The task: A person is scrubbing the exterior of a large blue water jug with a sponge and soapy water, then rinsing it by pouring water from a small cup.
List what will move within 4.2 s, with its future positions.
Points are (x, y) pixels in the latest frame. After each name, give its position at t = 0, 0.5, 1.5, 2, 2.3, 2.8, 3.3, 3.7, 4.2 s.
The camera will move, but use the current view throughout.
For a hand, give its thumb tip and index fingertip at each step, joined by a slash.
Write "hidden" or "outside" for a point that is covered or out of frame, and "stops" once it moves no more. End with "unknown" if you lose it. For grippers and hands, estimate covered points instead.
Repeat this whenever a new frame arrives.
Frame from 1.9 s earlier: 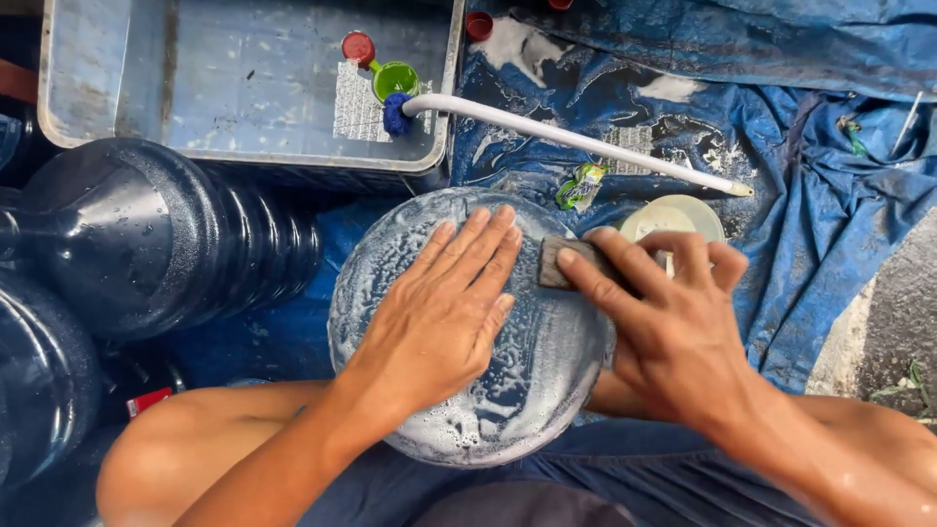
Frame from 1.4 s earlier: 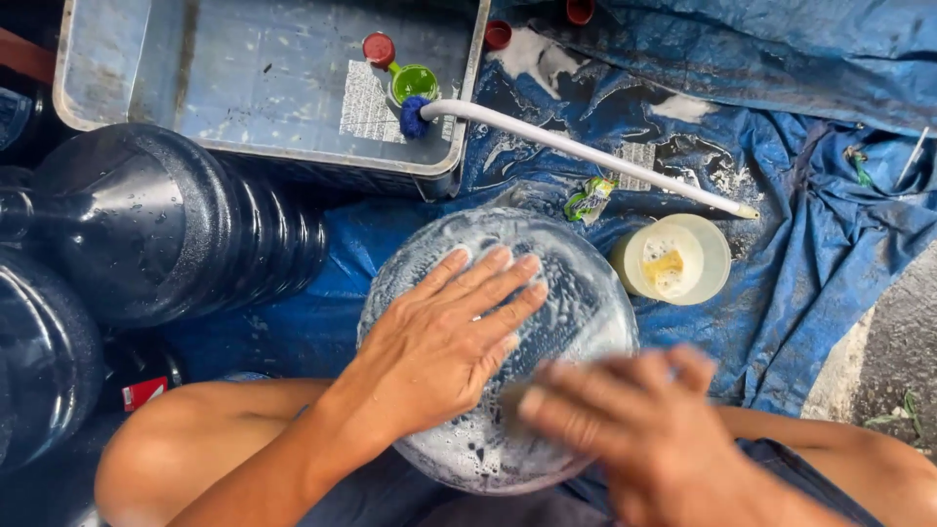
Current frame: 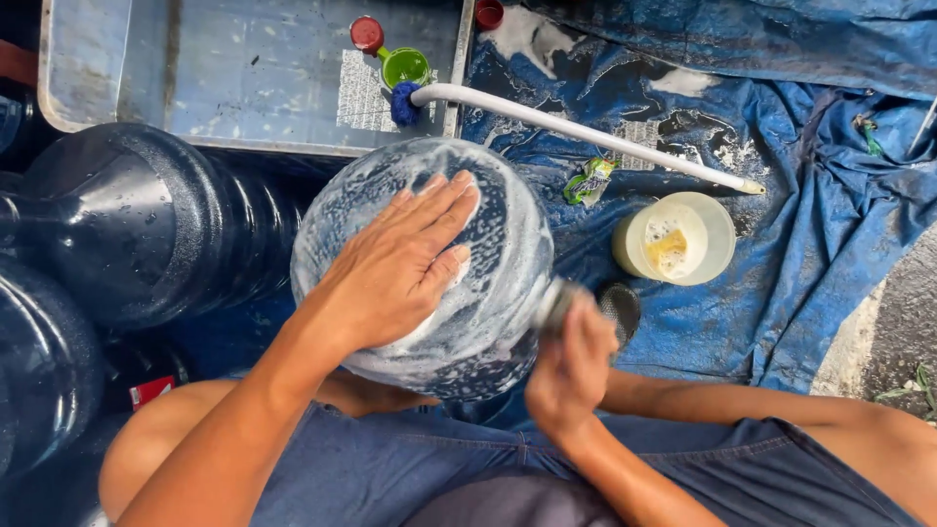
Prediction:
large blue water jug: (427, 271) (440, 261) (444, 299) (467, 311) (482, 319) (467, 302) (452, 278) (468, 312) (423, 314)
dark scouring sponge: (558, 307) (570, 271) (588, 326) (602, 217) (453, 161) (607, 224) (694, 217) (676, 243) (676, 243)
left hand: (459, 254)/(472, 193) (485, 212)/(476, 165) (485, 311)/(516, 253) (512, 332)/(546, 272) (540, 323)/(559, 271) (512, 309)/(540, 246) (479, 267)/(487, 200) (453, 332)/(418, 203) (353, 320)/(319, 223)
right hand: (548, 332)/(566, 305) (555, 303)/(575, 266) (586, 357)/(596, 329) (615, 259)/(601, 200) (482, 177)/(444, 172) (627, 277)/(598, 204) (705, 241)/(708, 208) (552, 261)/(561, 198) (541, 329)/(560, 213)

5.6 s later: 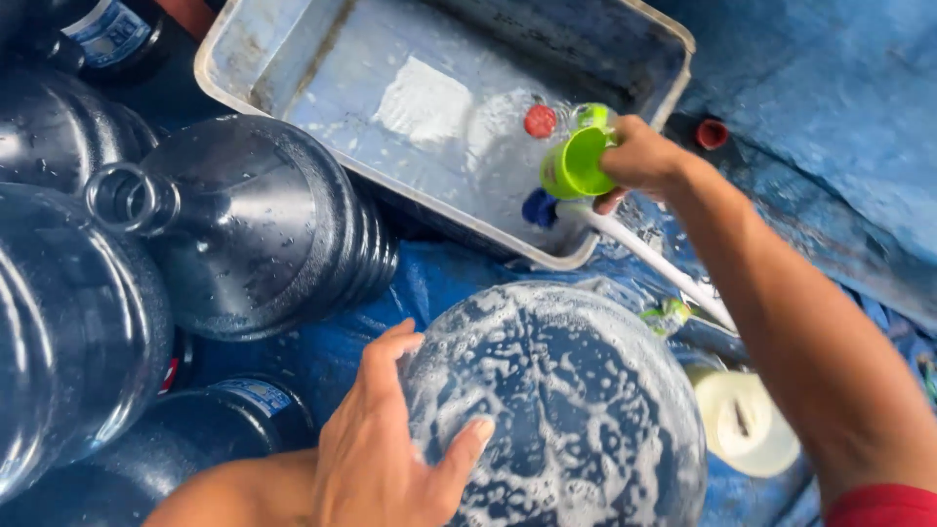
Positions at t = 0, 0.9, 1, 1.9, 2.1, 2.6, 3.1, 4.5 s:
large blue water jug: (553, 413) (666, 462) (677, 475) (652, 447) (680, 488) (549, 466) (483, 363) (683, 442)
green plastic cup: (580, 164) (835, 392) (831, 400) (878, 383) (876, 334) (689, 287) (469, 143) (819, 380)
left hand: (477, 432)/(408, 340) (583, 440)/(558, 364) (578, 460)/(611, 385) outside/(628, 493) outside (554, 520)/(531, 329) (493, 405)/(395, 276) (644, 444)/(622, 337)
right hand: (602, 173)/(575, 165) (825, 428)/(898, 359) (815, 436)/(904, 369) (815, 405)/outside (806, 342)/outside (647, 325)/(735, 239) (478, 152)/(458, 137) (758, 391)/(909, 374)

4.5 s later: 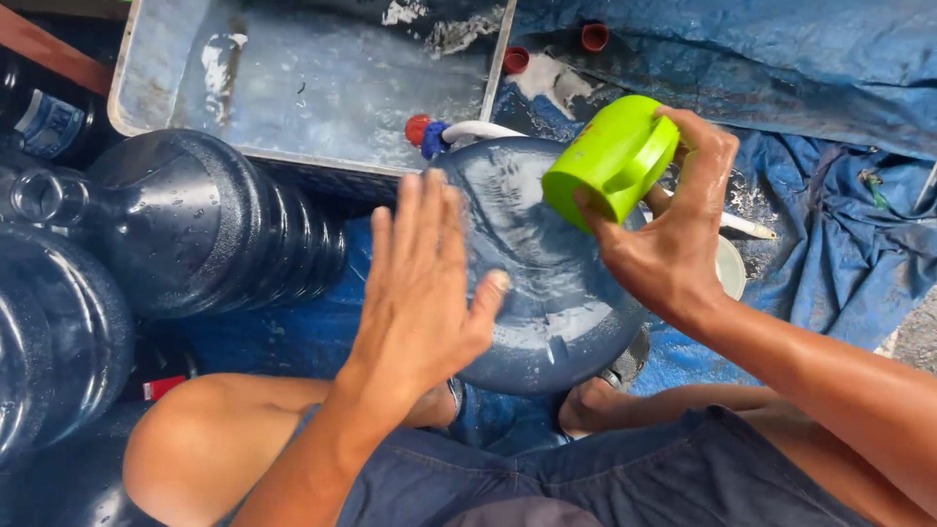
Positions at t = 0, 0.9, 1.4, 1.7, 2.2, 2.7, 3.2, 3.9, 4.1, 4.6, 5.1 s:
large blue water jug: (533, 266) (497, 274) (458, 285) (408, 284) (342, 263) (391, 250) (487, 251) (499, 267) (500, 262) (534, 278) (603, 293)
green plastic cup: (612, 161) (595, 162) (560, 168) (505, 122) (383, 111) (421, 88) (585, 146) (591, 190) (594, 193) (649, 200) (753, 168)
left hand: (499, 279)/(447, 191) (471, 249)/(435, 181) (393, 239)/(387, 178) (456, 331)/(457, 235) (402, 293)/(344, 213) (413, 283)/(401, 196) (514, 266)/(506, 198) (496, 293)/(494, 229) (460, 268)/(446, 206) (404, 256)/(390, 238) (423, 270)/(460, 274)
right hand: (579, 198)/(657, 115) (563, 190)/(650, 125) (535, 204)/(615, 136) (495, 158)/(539, 69) (400, 122)/(376, 95) (437, 95)/(415, 46) (576, 186)/(613, 82) (571, 213)/(634, 173) (566, 218)/(641, 164) (622, 223)/(707, 170) (742, 208)/(774, 176)

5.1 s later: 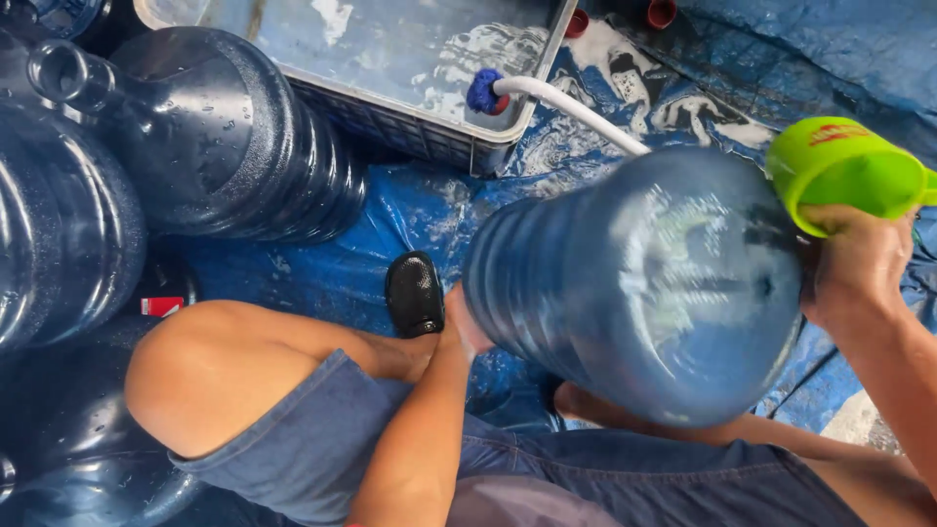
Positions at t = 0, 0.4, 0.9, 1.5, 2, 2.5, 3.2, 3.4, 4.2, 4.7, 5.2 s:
large blue water jug: (644, 285) (630, 295) (457, 215) (424, 189) (482, 222) (554, 246) (493, 217) (457, 204) (477, 220) (521, 221) (525, 242)
green plastic cup: (846, 176) (810, 181) (544, 17) (416, 95) outside (660, 28) outside (425, 0) outside outside (447, 3)
long white brush with blue head: (615, 135) (615, 135) (615, 135) (615, 135) (615, 135) (615, 135) (615, 135) (615, 135) (615, 135) (615, 135) (692, 134)
left hand: (450, 231)/(485, 242) (400, 195)/(414, 192) (461, 176)/(443, 155) (439, 165)/(426, 141) (506, 147)/(483, 124) (597, 191)/(593, 143) (488, 162)/(467, 136) (445, 168)/(425, 143) (483, 133)/(466, 114) (522, 166)/(514, 151) (595, 262)/(602, 251)
right hand: (823, 218)/(868, 188) (818, 225)/(820, 215) (573, 45)/outside (438, 110)/(431, 81) (506, 57)/outside (590, 118)/(683, 28) (518, 46)/outside (446, 59)/outside (489, 88)/outside (523, 23)/outside (696, 146)/(688, 122)

